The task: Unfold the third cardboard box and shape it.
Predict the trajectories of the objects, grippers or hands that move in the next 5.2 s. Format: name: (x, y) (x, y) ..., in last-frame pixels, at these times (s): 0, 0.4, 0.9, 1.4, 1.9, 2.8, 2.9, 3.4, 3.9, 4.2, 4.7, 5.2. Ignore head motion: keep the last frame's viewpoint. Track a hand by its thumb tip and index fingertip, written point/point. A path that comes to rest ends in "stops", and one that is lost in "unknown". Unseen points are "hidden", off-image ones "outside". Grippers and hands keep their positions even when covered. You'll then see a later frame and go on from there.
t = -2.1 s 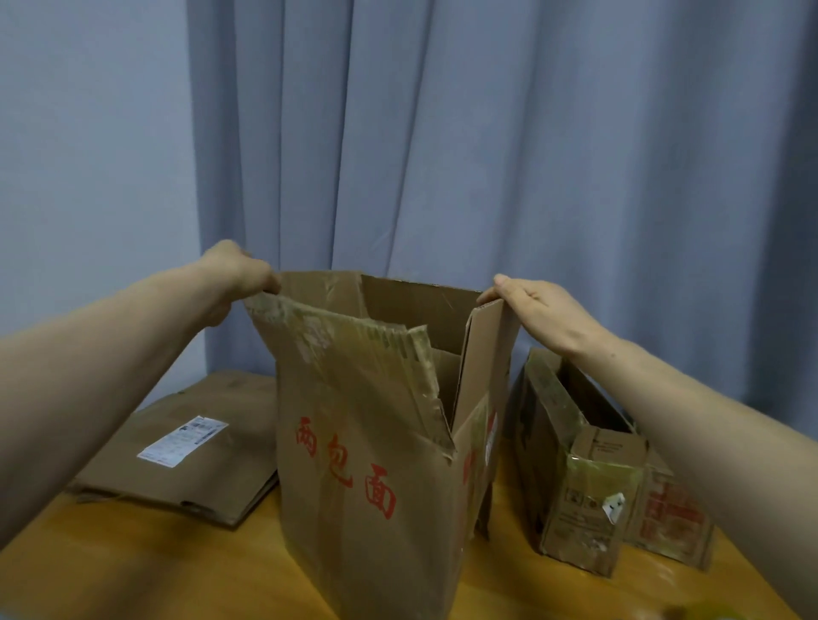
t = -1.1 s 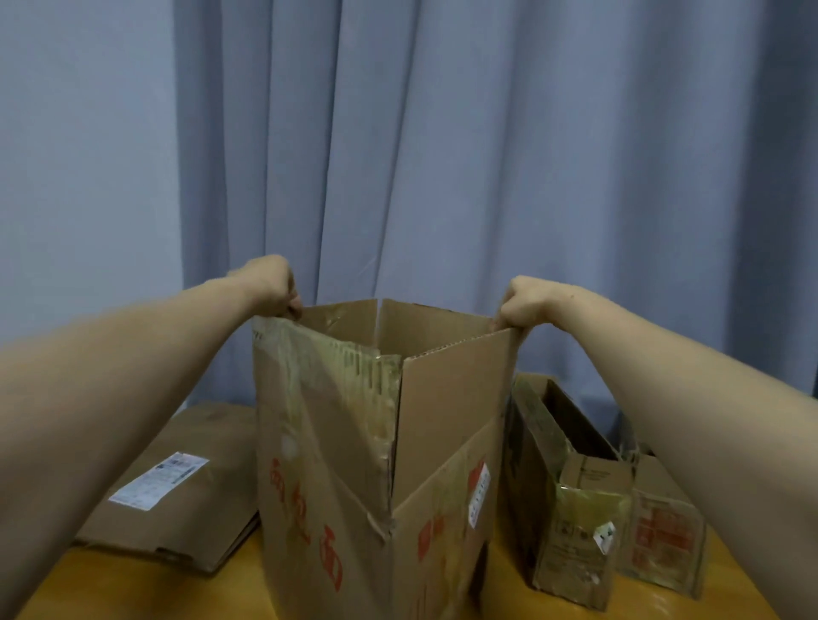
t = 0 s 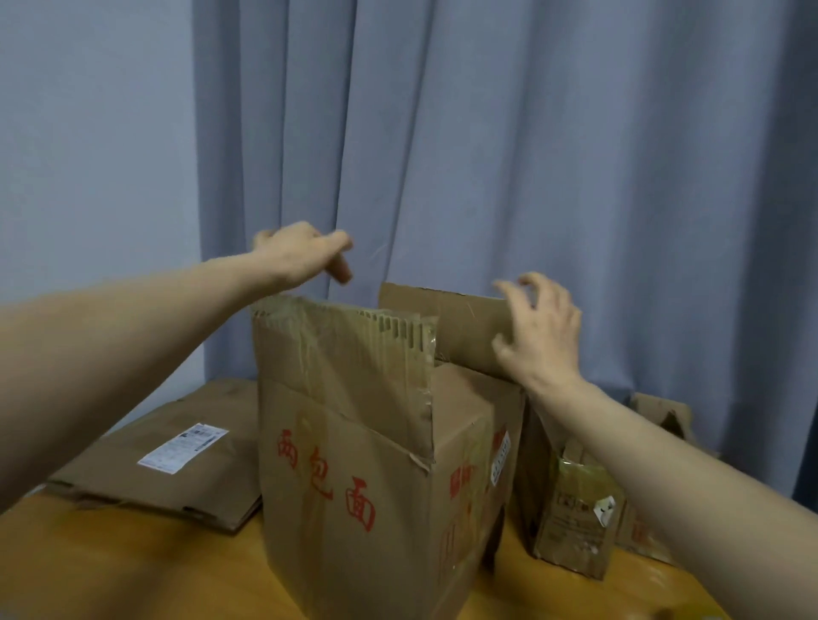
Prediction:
large cardboard box with red handwritten characters: (386, 467) (378, 471) (375, 474) (369, 488) (372, 400) (388, 485) (385, 475) (377, 475) (372, 480) (376, 485) (370, 490) (367, 488)
left hand: (350, 235)/(354, 277) (366, 273)/(341, 315) (390, 278)/(354, 291) (273, 375)/(251, 403) (270, 366)/(269, 371) (321, 372)/(242, 321) (316, 370)/(277, 343) (314, 345)/(292, 337) (297, 331)/(274, 334) (336, 367)/(256, 331) (299, 478)/(320, 466) (302, 487)/(305, 457)
right hand: (499, 333)/(499, 284) (513, 335)/(482, 303) (476, 345)/(482, 336) (469, 421)/(489, 397) (482, 372)/(491, 416) (460, 401)/(467, 392) (480, 393)/(482, 386) (466, 390)/(449, 369) (390, 392)/(407, 394) (352, 420)/(360, 395) (384, 432)/(393, 430) (447, 522)/(396, 480)

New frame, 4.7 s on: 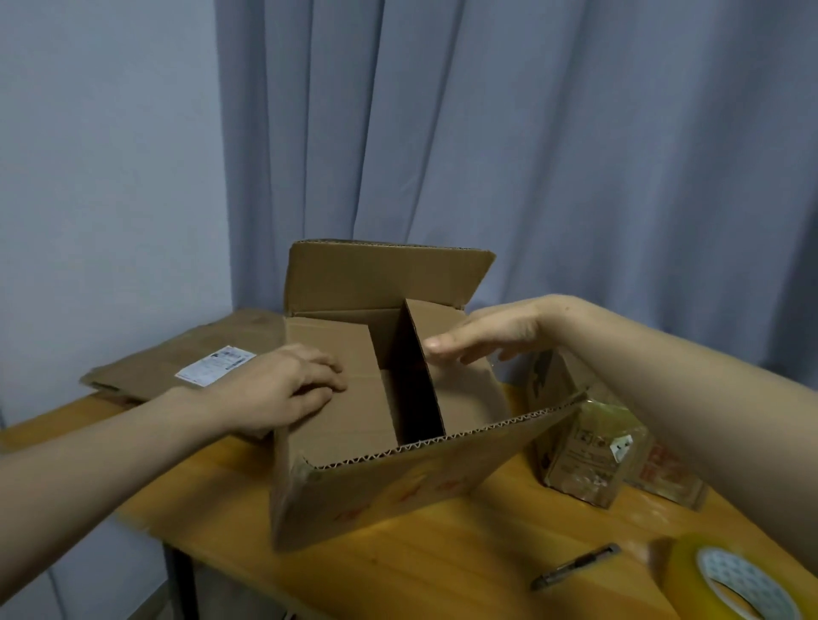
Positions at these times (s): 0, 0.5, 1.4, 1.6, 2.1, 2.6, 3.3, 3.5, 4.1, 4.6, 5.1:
large cardboard box with red handwritten characters: (399, 409) (397, 407) (387, 420) (386, 419) (395, 407) (418, 385) (415, 455) (404, 447) (404, 426) (397, 425) (393, 428)
left hand: (334, 391)/(352, 383) (338, 398)/(338, 375) (354, 388)/(342, 378) (327, 382)/(325, 364) (327, 328)/(319, 314) (356, 229)/(346, 217) (346, 402)/(339, 378) (336, 373)/(323, 349) (317, 383)/(328, 356) (335, 363)/(325, 340) (340, 356)/(335, 356)
right hand: (420, 351)/(424, 355) (480, 434)/(429, 397) (417, 407)/(492, 325) (437, 381)/(465, 351) (460, 336)/(474, 325) (497, 259)/(530, 281) (476, 407)/(501, 399) (472, 382)/(499, 370) (463, 383)/(484, 366) (449, 374)/(471, 381) (448, 373)/(468, 373)

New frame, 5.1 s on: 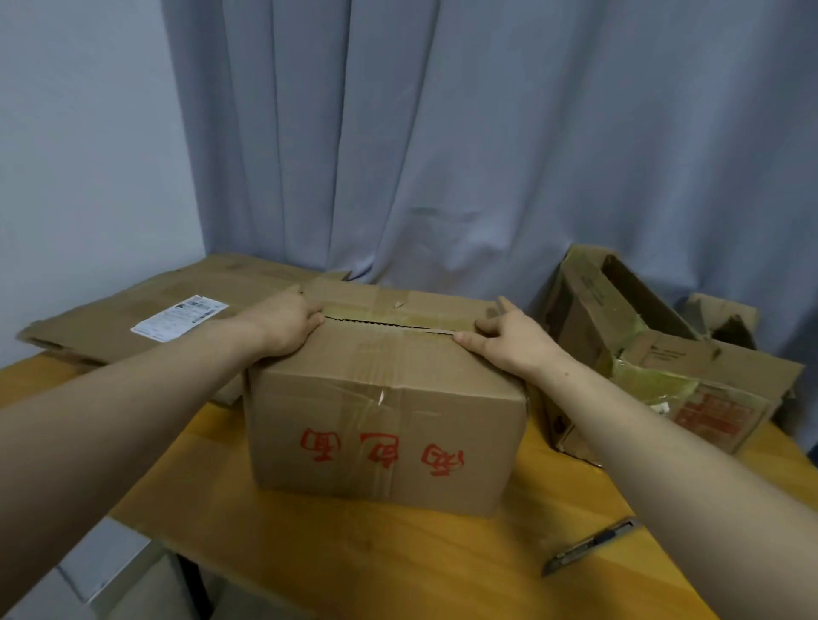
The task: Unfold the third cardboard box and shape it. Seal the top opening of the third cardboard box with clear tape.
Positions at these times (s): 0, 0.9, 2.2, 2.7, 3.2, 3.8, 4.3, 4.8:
large cardboard box with red handwritten characters: (387, 396) (388, 396) (391, 415) stops
roll of yellowish clear packing tape: hidden hidden (741, 566) (714, 471) (500, 314) (493, 316) (470, 306) (436, 301)
left hand: (321, 311)/(316, 310) (377, 338)/(364, 312) (470, 375)/(456, 366) (480, 380)/(471, 359) (455, 386)/(425, 292) (489, 238)/(469, 245) (439, 230)/(423, 251) (352, 229)/(355, 242)
right hand: (453, 331)/(475, 329) (465, 319)/(482, 320) (729, 616)/(745, 569) (713, 440)/(719, 432) (519, 236)/(522, 266) (509, 250)/(503, 280) (494, 293)/(478, 301) (438, 221)/(437, 275)

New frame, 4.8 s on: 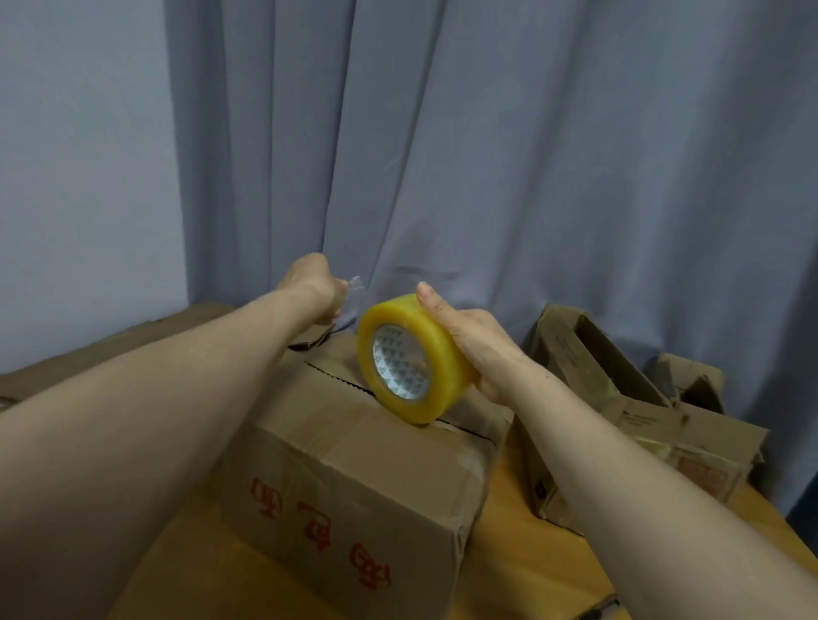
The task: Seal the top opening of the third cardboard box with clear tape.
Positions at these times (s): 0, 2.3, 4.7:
roll of yellowish clear packing tape: (413, 359) (334, 331) (520, 377)
left hand: (333, 288)/(335, 300) (235, 351)/(226, 368) (316, 382)/(328, 347)
right hand: (412, 289)/(413, 337) (319, 263)/(327, 299) (448, 321)/(475, 352)

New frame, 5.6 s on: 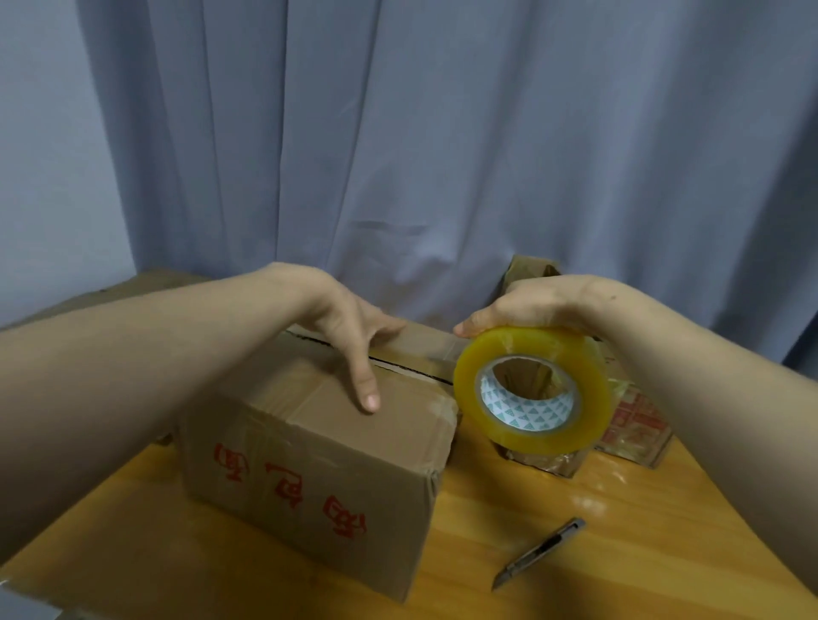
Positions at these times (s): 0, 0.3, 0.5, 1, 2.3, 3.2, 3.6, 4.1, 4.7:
large cardboard box with red handwritten characters: (320, 441) (320, 441) (320, 441) (320, 441) (320, 441) (320, 441) (320, 441) (360, 435) (401, 417)
roll of yellowish clear packing tape: (532, 390) (532, 399) (531, 405) (568, 440) (520, 476) (522, 475) (506, 474) (491, 489) (463, 531)
left hand: (370, 398)/(403, 324) (381, 406)/(405, 328) (381, 403)/(404, 331) (383, 399)/(404, 336) (343, 346)/(315, 313) (367, 355)/(354, 325) (411, 366)/(348, 328) (439, 429)/(426, 347) (462, 413)/(450, 346)
right hand: (451, 328)/(476, 334) (484, 319)/(484, 339) (481, 324)/(484, 342) (497, 380)/(528, 399) (461, 413)/(479, 445) (461, 411)/(480, 437) (454, 407)/(469, 431) (482, 453)/(472, 456) (461, 461)/(456, 496)

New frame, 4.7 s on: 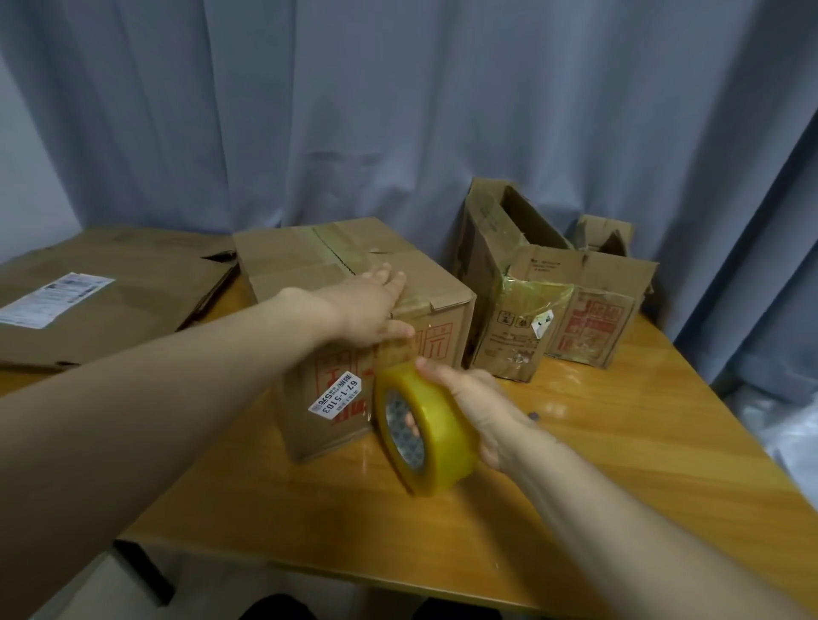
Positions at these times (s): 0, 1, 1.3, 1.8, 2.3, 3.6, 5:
roll of yellowish clear packing tape: (423, 430) (385, 436) (384, 433) (387, 429) (392, 431) (390, 448) (374, 471)
slim metal utility knife: (532, 417) (532, 417) (495, 449) (540, 421) (378, 310) (418, 385) (473, 455)
left hand: (412, 324)/(399, 265) (389, 354)/(401, 273) (399, 344)/(396, 268) (393, 371)/(338, 370) (409, 352)/(377, 369) (375, 378)/(381, 392) (379, 383)/(362, 392)
right hand: (409, 363)/(409, 396) (379, 378)/(388, 409) (488, 441)/(475, 413) (526, 413)/(516, 414) (359, 335)/(361, 306) (436, 352)/(427, 358) (366, 344)/(359, 278)

